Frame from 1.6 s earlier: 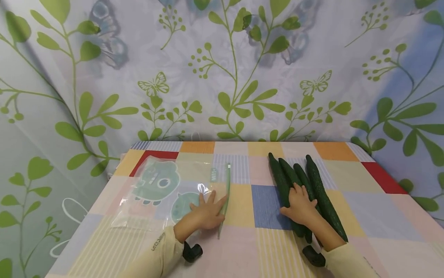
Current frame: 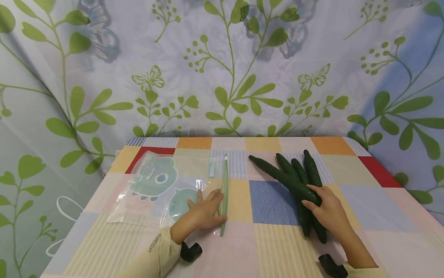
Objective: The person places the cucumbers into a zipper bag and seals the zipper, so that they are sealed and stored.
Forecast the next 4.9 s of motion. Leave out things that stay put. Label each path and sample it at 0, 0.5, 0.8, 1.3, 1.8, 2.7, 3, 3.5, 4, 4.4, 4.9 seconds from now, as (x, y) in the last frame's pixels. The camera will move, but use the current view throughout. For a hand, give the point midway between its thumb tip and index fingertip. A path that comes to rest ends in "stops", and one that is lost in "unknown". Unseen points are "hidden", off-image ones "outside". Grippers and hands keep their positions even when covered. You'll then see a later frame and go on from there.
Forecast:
clear zipper bag with green strip: (171, 190) (172, 190) (173, 189) (174, 186) (166, 189) (181, 192) (183, 190) (179, 194) stops
dark green cucumber: (287, 181) (277, 194) (273, 201) (273, 200) (260, 192) (224, 177) (219, 169) (211, 171) (206, 175) (209, 175) (210, 174)
left hand: (228, 206) (228, 206) (225, 202) (228, 198) (224, 197) (233, 206) stops
right hand: (309, 195) (305, 206) (299, 212) (299, 211) (287, 200) (249, 183) (242, 177) (236, 174) (235, 179) (245, 179) (244, 184)

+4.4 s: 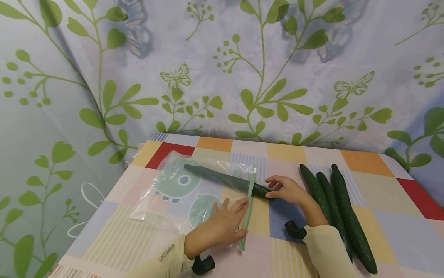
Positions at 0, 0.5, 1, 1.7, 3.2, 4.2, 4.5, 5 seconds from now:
clear zipper bag with green strip: (195, 197) (195, 196) (193, 194) (199, 192) (205, 190) stops
dark green cucumber: (229, 180) (230, 179) (226, 182) (221, 178) (223, 173) (216, 170) (215, 171) (213, 172)
right hand: (268, 189) (266, 194) (265, 193) (258, 188) (266, 186) (262, 183) (261, 187) (271, 197)

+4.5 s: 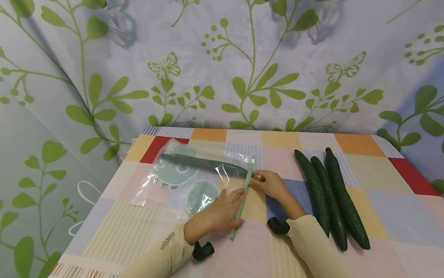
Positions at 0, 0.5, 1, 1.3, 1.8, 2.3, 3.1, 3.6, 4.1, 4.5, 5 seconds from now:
dark green cucumber: (317, 189) (317, 189) (317, 189) (317, 189) (317, 189) (317, 189) (317, 189) (315, 192) (317, 185) (315, 179) (310, 180)
right hand: (255, 179) (264, 189) (278, 204) (290, 212) (326, 205) (326, 209) (328, 212) (322, 210) (329, 204) (336, 197) (342, 198)

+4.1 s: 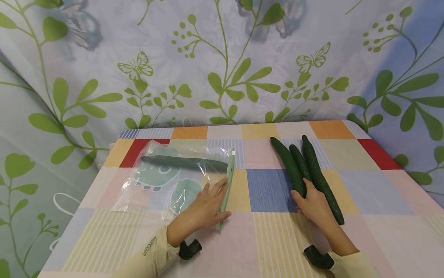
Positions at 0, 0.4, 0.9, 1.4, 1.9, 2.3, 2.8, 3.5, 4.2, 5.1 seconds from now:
dark green cucumber: (293, 170) (290, 165) (287, 166) (281, 172) (260, 177) (231, 172) (211, 170) (200, 172) stops
right hand: (303, 186) (308, 179) (313, 179) (317, 185) (296, 187) (267, 180) (241, 175) (232, 175) (237, 184) (246, 187)

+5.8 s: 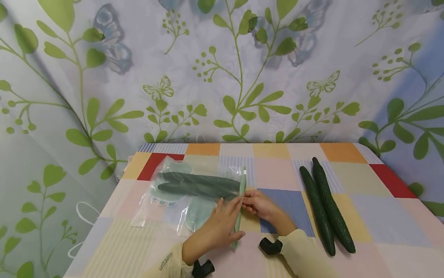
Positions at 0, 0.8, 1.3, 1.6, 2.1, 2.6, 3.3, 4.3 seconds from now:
right hand: (243, 203) (239, 202) (242, 204) (243, 204) (246, 207) (260, 213) (303, 221) (324, 230)

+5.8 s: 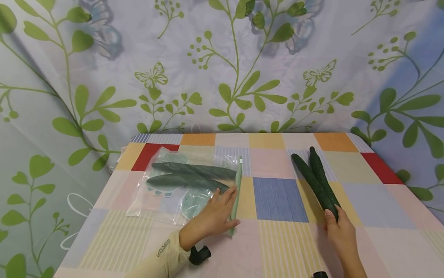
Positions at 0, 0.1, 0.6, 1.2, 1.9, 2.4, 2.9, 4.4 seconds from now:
dark green cucumber: (316, 185) (315, 184) (304, 185) (287, 190) (278, 193) (267, 194) (247, 184) (201, 186)
right hand: (336, 208) (336, 208) (327, 206) (321, 211) (319, 215) (307, 210) (288, 199) (233, 184)

